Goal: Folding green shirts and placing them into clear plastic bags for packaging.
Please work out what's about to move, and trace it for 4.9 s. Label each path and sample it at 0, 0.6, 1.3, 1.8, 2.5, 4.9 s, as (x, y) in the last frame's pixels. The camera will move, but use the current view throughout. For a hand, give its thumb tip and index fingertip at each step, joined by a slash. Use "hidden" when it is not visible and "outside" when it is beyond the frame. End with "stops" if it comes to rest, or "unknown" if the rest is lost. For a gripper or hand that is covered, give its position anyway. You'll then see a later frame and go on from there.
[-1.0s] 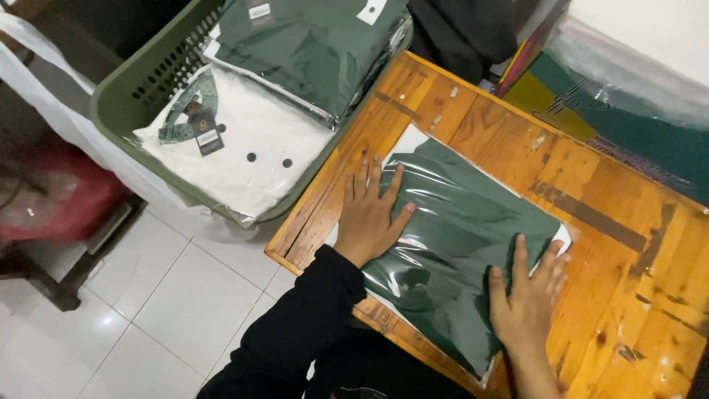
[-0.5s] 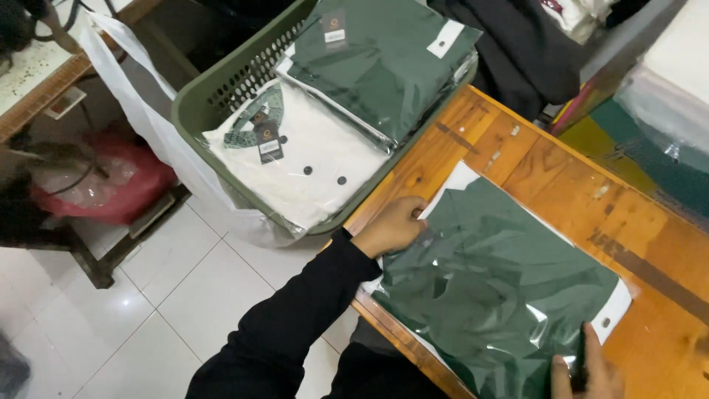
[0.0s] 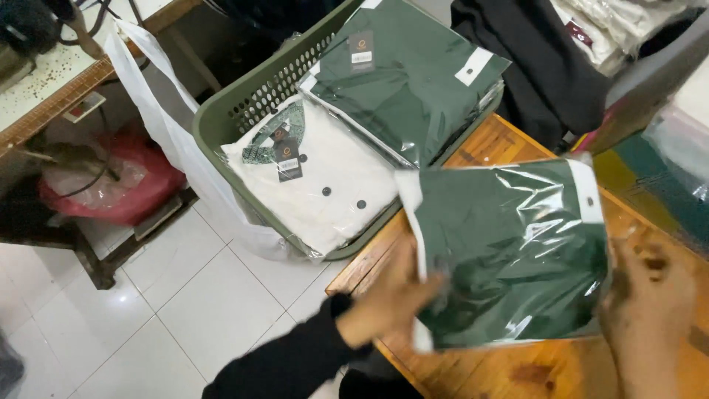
green shirt in clear plastic bag: (507, 255) (540, 300) (540, 300) (540, 300) (563, 303) (428, 76)
stack of bagged green shirts with tags: (408, 78) (412, 76) (419, 67) (422, 72) (422, 72) hidden
left hand: (436, 274)/(441, 241) (374, 80)/(363, 99) (383, 96)/(344, 101) (465, 147)/(448, 115) (508, 230)/(505, 216) unknown
right hand: (604, 278)/(606, 246) (478, 340)/(487, 293) (477, 340)/(489, 292) (501, 367)/(522, 321) (612, 379)/(656, 354) (446, 108)/(475, 89)

